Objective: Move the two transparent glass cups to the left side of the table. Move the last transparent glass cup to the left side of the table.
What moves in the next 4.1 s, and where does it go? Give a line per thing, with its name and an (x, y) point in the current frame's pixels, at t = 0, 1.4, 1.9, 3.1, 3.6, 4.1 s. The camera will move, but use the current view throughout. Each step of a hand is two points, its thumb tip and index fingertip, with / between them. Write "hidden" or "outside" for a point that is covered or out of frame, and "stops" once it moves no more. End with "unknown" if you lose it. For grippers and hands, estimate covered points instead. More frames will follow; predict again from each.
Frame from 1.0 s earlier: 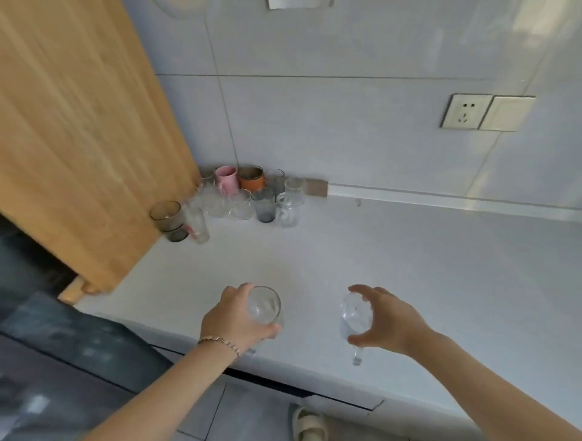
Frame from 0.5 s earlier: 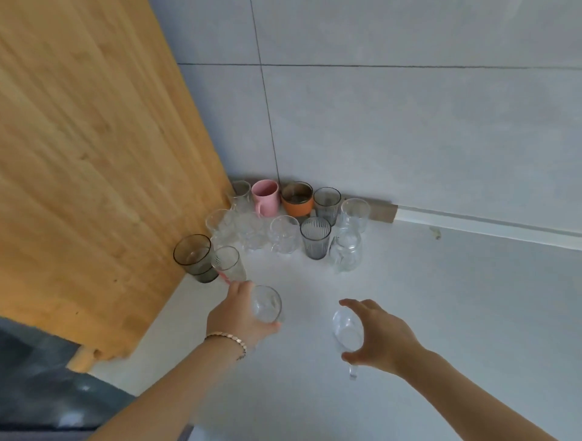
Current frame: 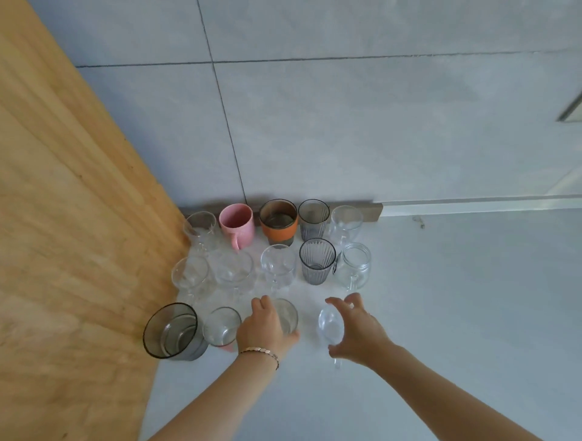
clear glass cup with handle: (331, 326) hidden hidden hidden hidden (316, 313)
left hand: (300, 326)/(268, 304) outside outside outside outside outside
right hand: (329, 348)/(325, 297) outside unknown

